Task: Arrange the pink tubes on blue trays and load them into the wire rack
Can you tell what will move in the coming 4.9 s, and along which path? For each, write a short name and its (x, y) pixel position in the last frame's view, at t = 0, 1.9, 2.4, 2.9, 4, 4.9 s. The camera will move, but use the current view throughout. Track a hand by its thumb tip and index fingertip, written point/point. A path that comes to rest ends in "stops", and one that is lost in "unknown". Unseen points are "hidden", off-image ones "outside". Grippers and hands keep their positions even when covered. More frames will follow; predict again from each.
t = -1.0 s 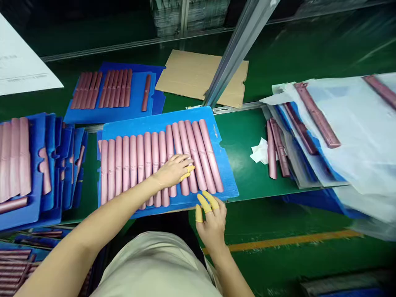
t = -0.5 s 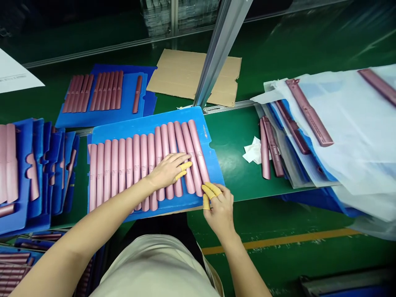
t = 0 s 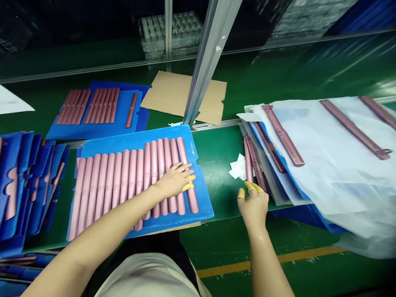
pink tube: (248, 160) (113, 230) (69, 245) (95, 214) (128, 146) (125, 148)
pink tube: (257, 163) (130, 216) (82, 234) (102, 206) (125, 138) (157, 137)
left hand: (191, 186)/(194, 178) (85, 271)/(117, 221) outside/(52, 241) (12, 240)/(52, 203) (102, 150)/(105, 143) (110, 145)/(113, 143)

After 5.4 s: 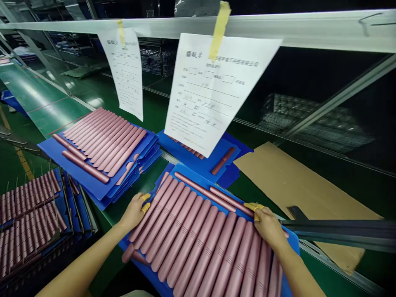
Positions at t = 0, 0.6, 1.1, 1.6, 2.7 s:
pink tube: (241, 207) (249, 212) stops
pink tube: (162, 217) (162, 217) (162, 217) (162, 217) (171, 208)
left hand: (148, 203)/(151, 197) (148, 211)/(152, 204) (157, 206)/(164, 193) (170, 178)/(176, 174) (180, 177)/(185, 178)
right hand: (257, 214)/(247, 211) (158, 268)/(154, 253) (142, 241)/(146, 228) (143, 238)/(146, 229) (151, 240)/(147, 233)

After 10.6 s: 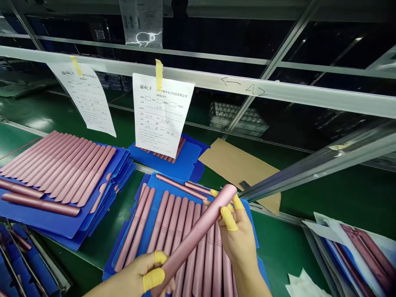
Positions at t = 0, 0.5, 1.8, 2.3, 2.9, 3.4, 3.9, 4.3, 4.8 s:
pink tube: (195, 236) (211, 261) (146, 227) (146, 230) (161, 221) stops
right hand: (225, 206)/(229, 190) (237, 236)/(236, 200) (155, 190)/(156, 187) (208, 230)/(209, 221) (225, 259)/(227, 247) (225, 267)/(227, 252) (223, 264)/(225, 250) (216, 260)/(214, 245) (215, 267)/(212, 248)

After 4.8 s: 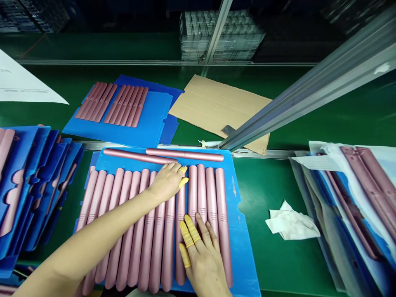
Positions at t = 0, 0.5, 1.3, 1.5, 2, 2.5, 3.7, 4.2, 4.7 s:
left hand: (187, 178)/(186, 168) (208, 177)/(208, 163) (70, 235)/(78, 221) (73, 234)/(84, 221) (88, 225)/(90, 208) (84, 221)/(89, 208) (114, 221)/(122, 203) (116, 219)/(122, 202) (125, 230)/(130, 208)
right hand: (186, 239)/(181, 221) (216, 239)/(224, 220) outside/(143, 281) outside (84, 288)/(75, 269) (91, 272)/(80, 252) (116, 242)/(114, 222) (116, 236)/(115, 223) (129, 232)/(127, 224)

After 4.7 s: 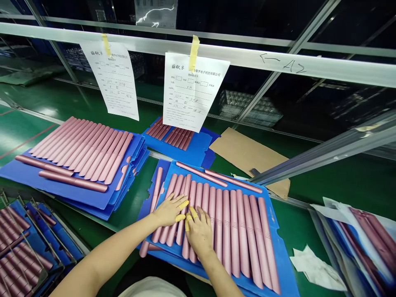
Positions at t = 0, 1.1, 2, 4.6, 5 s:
blue tray of pink tubes: (217, 221) (214, 222) (217, 228) outside outside
pink tube: (202, 175) (202, 175) (202, 175) outside outside
pink tube: (233, 181) (233, 181) (233, 181) outside outside
left hand: (185, 216)/(190, 202) (174, 233)/(176, 211) (186, 254)/(191, 227) unknown
right hand: (188, 219)/(186, 213) (262, 248)/(272, 236) (217, 265)/(220, 246) unknown

